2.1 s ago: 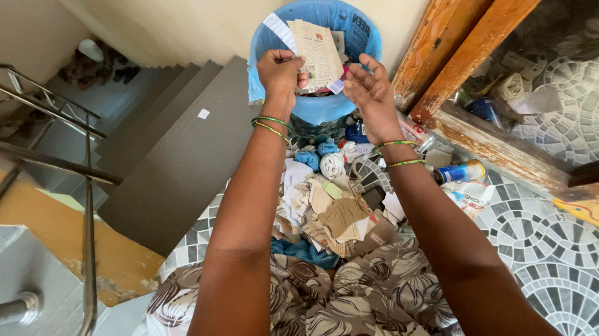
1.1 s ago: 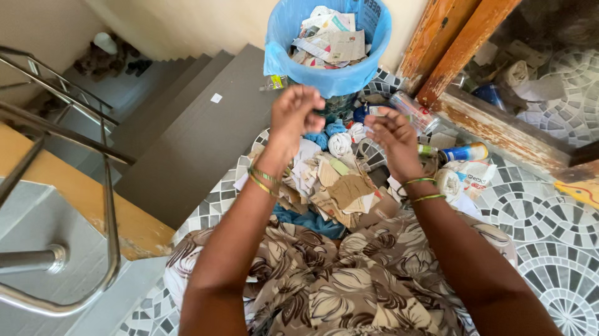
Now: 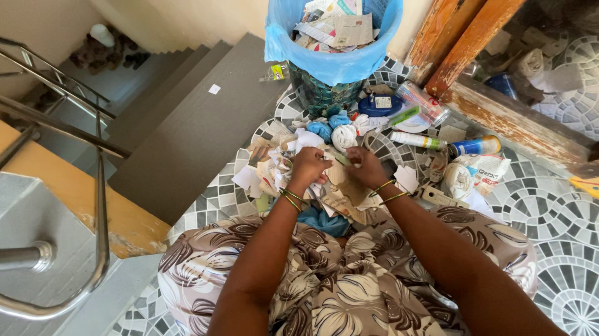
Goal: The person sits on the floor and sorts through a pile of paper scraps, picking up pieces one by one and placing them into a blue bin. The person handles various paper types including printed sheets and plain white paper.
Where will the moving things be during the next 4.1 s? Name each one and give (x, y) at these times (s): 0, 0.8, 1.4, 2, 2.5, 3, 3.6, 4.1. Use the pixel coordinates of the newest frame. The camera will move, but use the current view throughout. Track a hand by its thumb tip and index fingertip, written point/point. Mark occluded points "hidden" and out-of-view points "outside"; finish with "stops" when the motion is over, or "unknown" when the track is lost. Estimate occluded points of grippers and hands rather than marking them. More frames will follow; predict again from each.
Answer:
torn cream paper piece: (333, 166) (333, 166) (342, 166) (341, 142) (326, 63) (324, 21) (319, 40) (319, 40)
small green paper scrap: (341, 158) (347, 159) (352, 155) (368, 119) (397, 62) (378, 25) (355, 37) (355, 37)
left hand: (333, 161)/(324, 155) (344, 188)/(327, 163) (340, 174)/(328, 164) (331, 138)/(324, 144) (308, 64)/(304, 75) (310, 18)/(309, 27) (364, 77)/(377, 88) outside/(429, 315)
right hand: (346, 168)/(348, 151) (353, 167)/(352, 154) (356, 159)/(354, 152) (374, 123)/(371, 121) (405, 69)/(399, 66) (384, 32)/(384, 27) (398, 38)/(387, 32) (396, 119)/(393, 113)

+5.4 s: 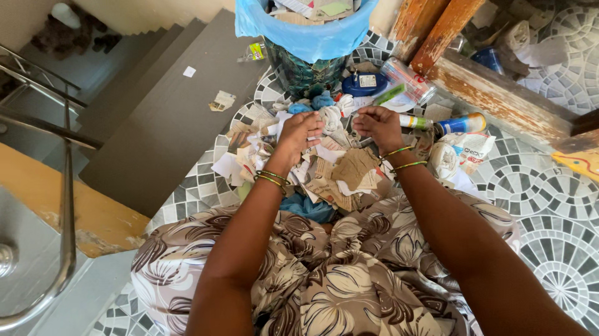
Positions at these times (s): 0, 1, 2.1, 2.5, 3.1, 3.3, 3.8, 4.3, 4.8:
printed sheet with red marks: hidden (335, 146) (345, 107) (339, 61) outside outside outside (317, 6) (317, 6)
left hand: (317, 116)/(319, 117) (331, 148)/(325, 132) (334, 118)/(331, 120) (321, 75)/(318, 86) (306, 10)/(304, 18) (308, 6)/(302, 5) (310, 14)/(287, 3) (312, 19)/(292, 1) (325, 52)/(327, 53)
right hand: (362, 117)/(360, 114) (346, 144)/(344, 139) (369, 99)/(365, 91) (373, 81)/(368, 69) (345, 34)/(341, 21) (336, 23)/(332, 9) (336, 23)/(334, 8) (348, 8)/outside (358, 64)/(355, 59)

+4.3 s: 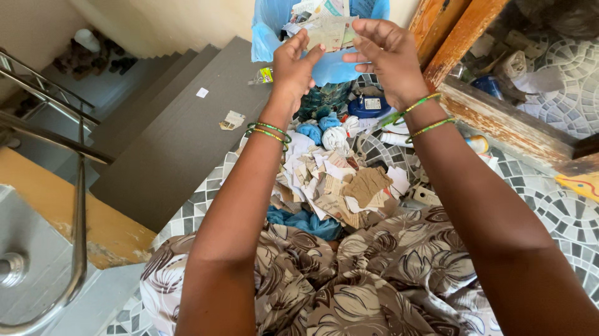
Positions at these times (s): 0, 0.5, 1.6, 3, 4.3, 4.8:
bunch of beige cardboard scraps: hidden hidden hidden (323, 185) (349, 101) (343, 23)
left hand: (321, 46)/(303, 29) (336, 80)/(338, 81) (315, 198)/(318, 190) (310, 180)/(310, 173) (297, 87)/(317, 98) (278, 16)/(293, 26)
right hand: (358, 39)/(355, 25) (367, 92)/(364, 87) (331, 187)/(327, 168) (320, 198)/(321, 176) (369, 91)/(368, 88) (365, 18)/(368, 21)

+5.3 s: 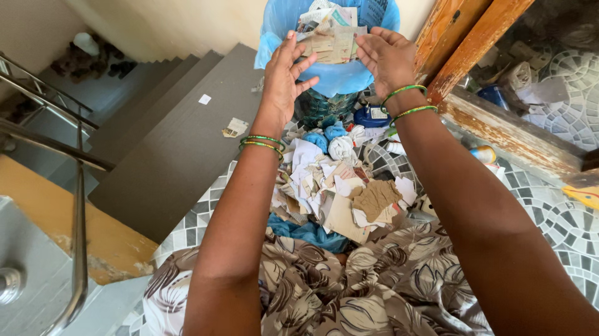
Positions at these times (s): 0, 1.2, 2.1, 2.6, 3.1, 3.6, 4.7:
folded white card: hidden hidden (324, 201) (331, 205) (344, 152) (339, 103) (315, 22)
left hand: (291, 36)/(294, 36) (321, 186)/(320, 172) (317, 194)/(317, 182) (321, 159)/(317, 164) (324, 149)/(325, 155) (316, 106)/(317, 105) (296, 10)/(295, 18)
right hand: (372, 36)/(373, 30) (326, 193)/(324, 180) (330, 206)/(328, 190) (334, 184)/(333, 177) (366, 138)/(364, 132) (386, 101)/(380, 98) (366, 44)/(363, 35)

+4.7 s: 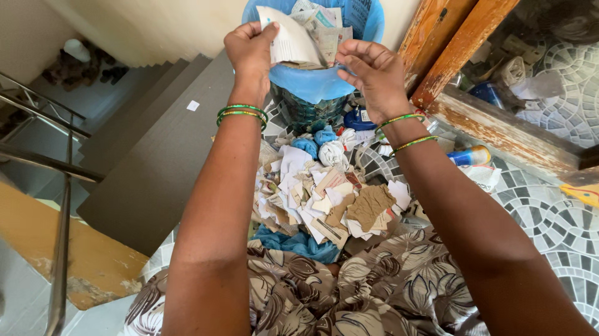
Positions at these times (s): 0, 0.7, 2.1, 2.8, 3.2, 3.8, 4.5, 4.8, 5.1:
folded white card: (291, 40) (275, 56) stops
pink and white printed packaging: hidden hidden (332, 181) (328, 180) (329, 174) (336, 136) (337, 40) (329, 36) (327, 49)
left hand: (277, 23)/(276, 31) (277, 43)/(261, 31) (322, 180)/(321, 174) (320, 197)/(320, 175) (323, 187)/(316, 166) (321, 148)/(320, 145) (292, 55)/(307, 64) (287, 40)/(298, 44) (292, 47)/(292, 43)
right hand: (348, 57)/(345, 47) (341, 78)/(341, 59) (337, 163)/(335, 159) (337, 177)/(338, 169) (339, 168)/(339, 163) (358, 127)/(361, 122) (365, 48)/(363, 47) (355, 37)/(357, 34) (353, 40)/(355, 33)

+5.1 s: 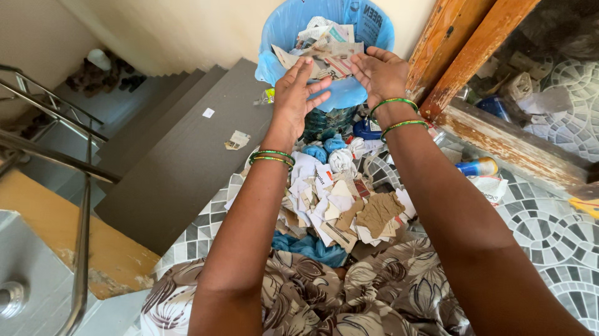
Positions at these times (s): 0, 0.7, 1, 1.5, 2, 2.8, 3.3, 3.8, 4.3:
white scrap with orange mark: (325, 175) (325, 175) (325, 175) (325, 175) (321, 178) (324, 170) (336, 128) (344, 51) (337, 71)
left hand: (309, 62)/(308, 58) (322, 88)/(326, 80) (317, 125)/(321, 121) (314, 171)/(314, 169) (318, 178)/(312, 167) (320, 172)/(311, 161) (326, 129)/(321, 124) (316, 80)/(310, 66) (321, 91)/(316, 74)
right hand: (367, 56)/(368, 50) (372, 90)/(369, 82) (362, 126)/(358, 120) (333, 169)/(333, 163) (328, 180)/(329, 172) (336, 169)/(335, 159) (351, 126)/(349, 122) (362, 57)/(359, 53) (363, 64)/(363, 58)

